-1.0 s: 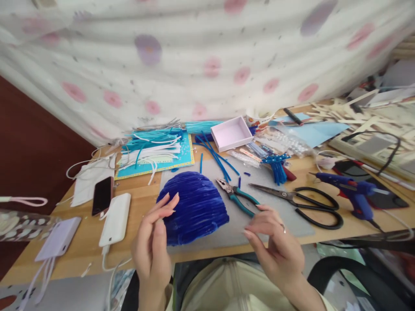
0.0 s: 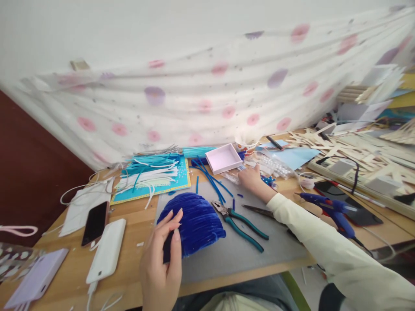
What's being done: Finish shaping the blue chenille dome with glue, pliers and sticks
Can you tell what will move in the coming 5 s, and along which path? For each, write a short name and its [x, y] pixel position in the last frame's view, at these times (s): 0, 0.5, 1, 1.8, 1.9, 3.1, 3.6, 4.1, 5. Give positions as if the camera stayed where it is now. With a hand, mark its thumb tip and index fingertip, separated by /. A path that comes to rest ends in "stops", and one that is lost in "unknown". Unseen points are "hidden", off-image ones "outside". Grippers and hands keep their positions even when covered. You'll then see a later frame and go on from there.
wooden craft stick with red writing: [242, 186] [251, 191] [234, 200] [233, 199] [230, 201] [227, 201] [237, 187] [245, 208] [229, 220]
left hand: [177, 237]/[181, 229] [176, 232]/[179, 226] [176, 232]/[177, 224] [176, 232]/[176, 223] [176, 233]/[176, 224] [176, 231]/[176, 223] [176, 231]/[177, 224] [177, 233]/[178, 226] [177, 219]/[188, 211]
right hand: [235, 181]/[237, 173] [249, 181]/[245, 182] [236, 197]/[233, 199] [235, 194]/[233, 196] [233, 195]/[231, 198] [228, 196]/[228, 202] [241, 177]/[239, 181] [244, 200]/[251, 173] [227, 219]/[219, 217]

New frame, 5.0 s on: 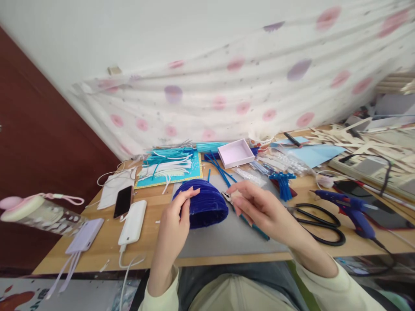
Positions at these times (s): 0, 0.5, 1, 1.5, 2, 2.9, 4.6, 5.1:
wooden craft stick with red writing: [236, 199] [233, 171] [190, 176] [191, 179] [195, 180] [257, 227] [251, 206] [250, 207]
left hand: [191, 198]/[200, 193] [211, 213]/[205, 198] [196, 201]/[205, 202] [196, 202]/[204, 202] [198, 204]/[207, 203] [196, 207]/[202, 196] [207, 220]/[214, 207] [206, 222]/[214, 208]
right hand: [234, 198]/[228, 198] [209, 137]/[219, 148] [188, 141]/[193, 148] [258, 109]/[260, 133] [223, 174]/[204, 166] [238, 207]/[236, 206] [241, 197]/[236, 207] unknown

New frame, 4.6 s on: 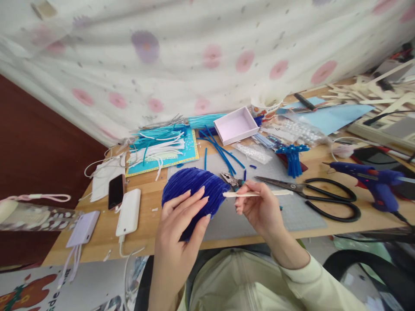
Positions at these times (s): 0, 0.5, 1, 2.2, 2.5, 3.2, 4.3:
blue chenille dome: [195, 199] [196, 198] [196, 199] [192, 196] [190, 196] [187, 195] [186, 196]
wooden craft stick with red writing: [257, 194] [255, 195] [253, 196] [250, 227] [247, 230] hidden [233, 237]
left hand: [203, 215]/[210, 200] [202, 217]/[210, 202] [202, 218]/[211, 203] [194, 212]/[205, 203] [193, 212]/[205, 203] [182, 205]/[194, 197] [184, 208]/[196, 198]

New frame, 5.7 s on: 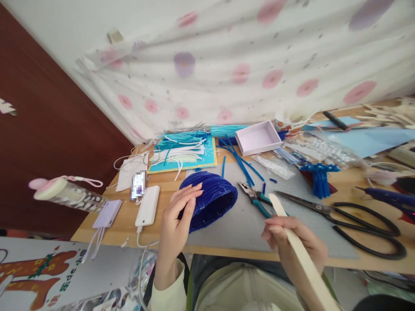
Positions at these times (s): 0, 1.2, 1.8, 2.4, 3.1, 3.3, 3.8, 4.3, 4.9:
wooden craft stick with red writing: [301, 253] [303, 243] [311, 244] [295, 244] [283, 252] [286, 242] [303, 247] [293, 233] [276, 229]
left hand: [193, 199]/[204, 194] [204, 220]/[215, 213] [215, 230]/[217, 226] [215, 228]/[215, 214] [215, 226]/[213, 213] [214, 227]/[213, 214] [214, 226]/[214, 215] [216, 225]/[217, 214] [199, 209]/[195, 199]
right hand: [267, 220]/[265, 223] [269, 205]/[287, 222] [277, 213]/[256, 200] [249, 211]/[242, 206] [248, 220]/[238, 211] [251, 210]/[243, 211] [266, 209]/[250, 209] [262, 203]/[249, 210] [249, 216]/[242, 231]

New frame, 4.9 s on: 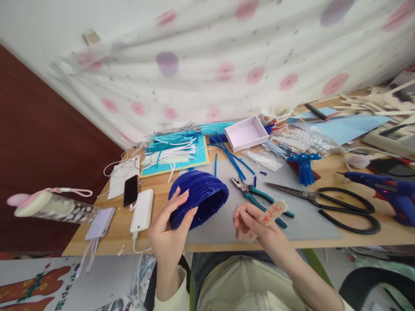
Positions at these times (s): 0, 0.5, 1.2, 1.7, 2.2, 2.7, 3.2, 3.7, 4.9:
blue chenille dome: [198, 199] [198, 199] [196, 200] [202, 201] [228, 195] [226, 195] [221, 198] [219, 198] [199, 198]
wooden craft stick with red writing: [266, 219] [234, 198] [274, 197] [234, 196] [264, 201] [264, 202] [262, 203] [260, 208] [236, 208]
left hand: [192, 208]/[187, 198] [195, 214]/[191, 204] [185, 212]/[181, 203] [166, 223]/[170, 213] [171, 219]/[171, 212] [161, 237]/[167, 232] [206, 220]/[202, 208] [199, 213]/[204, 212] [192, 197]/[196, 202]
right hand: [240, 210]/[235, 224] [209, 192]/[219, 209] [241, 195]/[244, 206] [229, 203]/[218, 188] [260, 199]/[248, 182] [260, 202]/[247, 183] [252, 200]/[244, 183] [249, 203]/[241, 184] [218, 217]/[210, 193]

